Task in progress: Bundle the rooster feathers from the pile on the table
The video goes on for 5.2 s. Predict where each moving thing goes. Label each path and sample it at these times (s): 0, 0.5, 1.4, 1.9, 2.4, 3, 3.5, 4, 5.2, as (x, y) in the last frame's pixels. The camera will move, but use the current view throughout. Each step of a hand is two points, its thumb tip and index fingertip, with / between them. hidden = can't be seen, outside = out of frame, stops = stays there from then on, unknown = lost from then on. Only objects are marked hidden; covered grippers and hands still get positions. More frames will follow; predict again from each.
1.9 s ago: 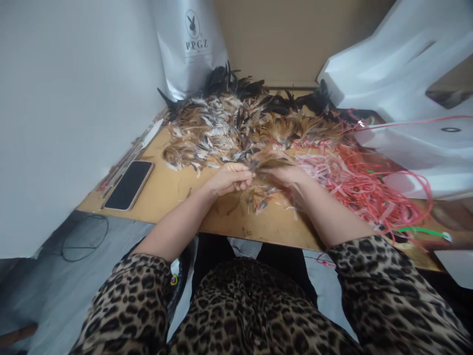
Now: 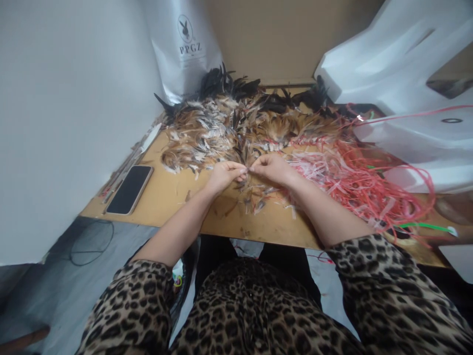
brown feather bundle: (242, 157) (239, 157) (239, 155) (238, 155) (239, 156) (241, 159) (243, 158) (244, 157) (248, 147)
right hand: (249, 170)/(253, 174) (249, 164)/(248, 167) (251, 169)/(248, 172) (249, 172)/(247, 174) (248, 170)/(245, 171) (249, 172)/(247, 174) (255, 168)/(253, 168) (255, 166)/(255, 165) (250, 158)/(254, 161)

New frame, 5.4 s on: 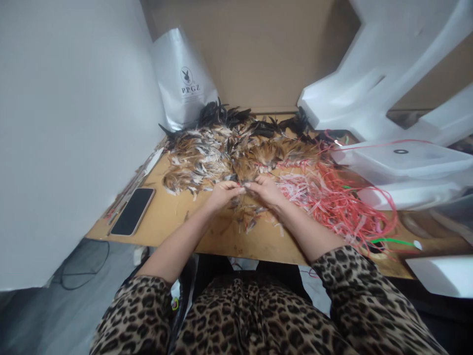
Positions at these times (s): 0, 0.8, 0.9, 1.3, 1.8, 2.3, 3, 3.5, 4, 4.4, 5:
brown feather bundle: (245, 175) (243, 171) (244, 167) (261, 153) stops
bunch of black feathers: hidden hidden hidden (244, 175) (244, 175) (244, 175) (244, 175) (244, 175) (226, 185) (228, 173) (223, 173)
left hand: (246, 190)/(242, 191) (241, 186)/(238, 188) (239, 183)/(238, 183) (234, 180)/(235, 182) (233, 178)/(234, 182) (229, 177)/(231, 179) (218, 171)/(221, 174) (218, 171)/(220, 174) (219, 171)/(221, 174) (220, 171)/(222, 175) (227, 177)/(226, 182)
right hand: (245, 185)/(249, 189) (242, 183)/(248, 188) (246, 178)/(250, 183) (279, 154)/(285, 159) (278, 161)/(280, 163) (279, 157)/(279, 159) (274, 153)/(275, 148) (230, 180)/(228, 180) (236, 183)/(236, 185) (237, 176)/(240, 177) (230, 182)/(232, 184)

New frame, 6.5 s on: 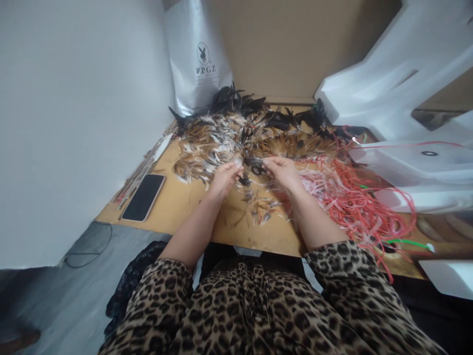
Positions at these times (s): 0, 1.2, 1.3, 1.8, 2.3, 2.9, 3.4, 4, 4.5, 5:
bunch of black feathers: (239, 156) (247, 158) (248, 158) (253, 162) (257, 162) (254, 162) (241, 156) (242, 157) (244, 158) (249, 160)
left hand: (242, 165)/(241, 166) (248, 171)/(247, 172) (248, 171)/(248, 172) (251, 173)/(250, 175) (253, 177)/(252, 178) (250, 174)/(248, 175) (242, 167)/(241, 168) (245, 168)/(245, 168) (249, 170)/(247, 171) (249, 172)/(248, 171)
right hand: (262, 161)/(261, 165) (249, 171)/(250, 174) (249, 171)/(251, 174) (251, 173)/(254, 173) (252, 171)/(259, 175) (252, 171)/(255, 174) (255, 183)/(252, 182) (260, 164)/(262, 166) (249, 170)/(249, 173) (248, 173)/(250, 176)

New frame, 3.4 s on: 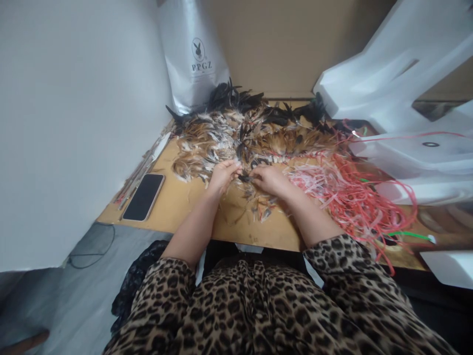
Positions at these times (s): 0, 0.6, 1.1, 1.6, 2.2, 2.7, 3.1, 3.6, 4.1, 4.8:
bunch of black feathers: (239, 153) (240, 154) (242, 154) (248, 156) (249, 156) (251, 158) (252, 157) (251, 158) (232, 149) (229, 150)
left hand: (241, 164)/(240, 165) (243, 165)/(243, 165) (247, 167)/(246, 167) (248, 168)/(246, 168) (247, 168)/(247, 168) (250, 172)/(248, 172) (251, 172)/(249, 172) (251, 173)/(250, 173) (236, 160)/(235, 161) (234, 160)/(233, 160)
right hand: (254, 179)/(251, 178) (258, 161)/(261, 162) (248, 167)/(248, 169) (247, 170)/(249, 172) (252, 167)/(255, 170) (248, 175)/(254, 173) (252, 169)/(260, 172) (252, 169)/(256, 171) (248, 183)/(248, 182) (256, 169)/(258, 172)

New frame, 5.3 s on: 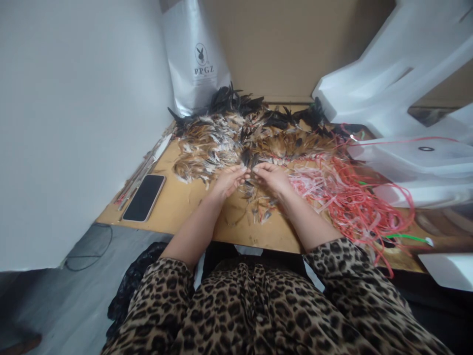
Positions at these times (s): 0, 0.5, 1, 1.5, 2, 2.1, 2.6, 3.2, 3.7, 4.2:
bunch of black feathers: (246, 157) (250, 160) (252, 159) (235, 153) (227, 150) (227, 150) (238, 154) (232, 161) (229, 152) (231, 152)
glossy green-black feather: hidden hidden hidden (245, 182) (245, 175) (248, 170) (257, 152) (207, 139) (188, 143) (188, 143)
left hand: (248, 170)/(247, 170) (250, 172)/(249, 172) (253, 174)/(251, 175) (239, 164)/(238, 166) (234, 160)/(232, 162) (233, 160)/(231, 161) (241, 165)/(240, 165) (239, 165)/(236, 166) (235, 162)/(234, 163) (236, 163)/(234, 163)
right hand: (253, 169)/(254, 170) (249, 173)/(251, 173) (252, 170)/(254, 170) (252, 179)/(252, 181) (257, 180)/(258, 184) (257, 175)/(258, 178) (251, 171)/(256, 174) (217, 154)/(219, 157) (234, 152)/(232, 152) (251, 183)/(249, 184)

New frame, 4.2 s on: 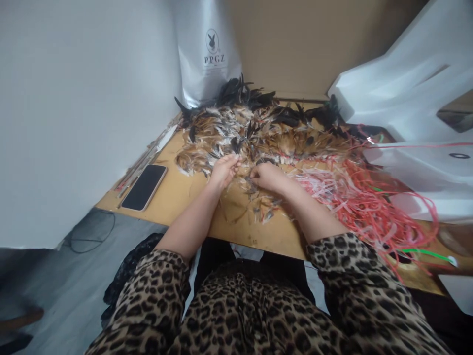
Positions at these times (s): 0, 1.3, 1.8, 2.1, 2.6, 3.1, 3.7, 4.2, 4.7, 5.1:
bunch of black feathers: (236, 145) (247, 151) (249, 152) (246, 151) (250, 153) (243, 148) (237, 145) (248, 153) stops
left hand: (240, 157)/(238, 157) (249, 164)/(247, 164) (250, 165)/(248, 166) (248, 163)/(248, 163) (252, 166)/(250, 165) (246, 161)/(244, 162) (241, 157)/(239, 159) (250, 165)/(249, 166) stops
right hand: (254, 179)/(252, 181) (251, 160)/(253, 162) (251, 162)/(254, 163) (253, 159)/(259, 163) (251, 161)/(256, 164) (251, 166)/(251, 167) (247, 175)/(249, 176) (251, 160)/(255, 163) stops

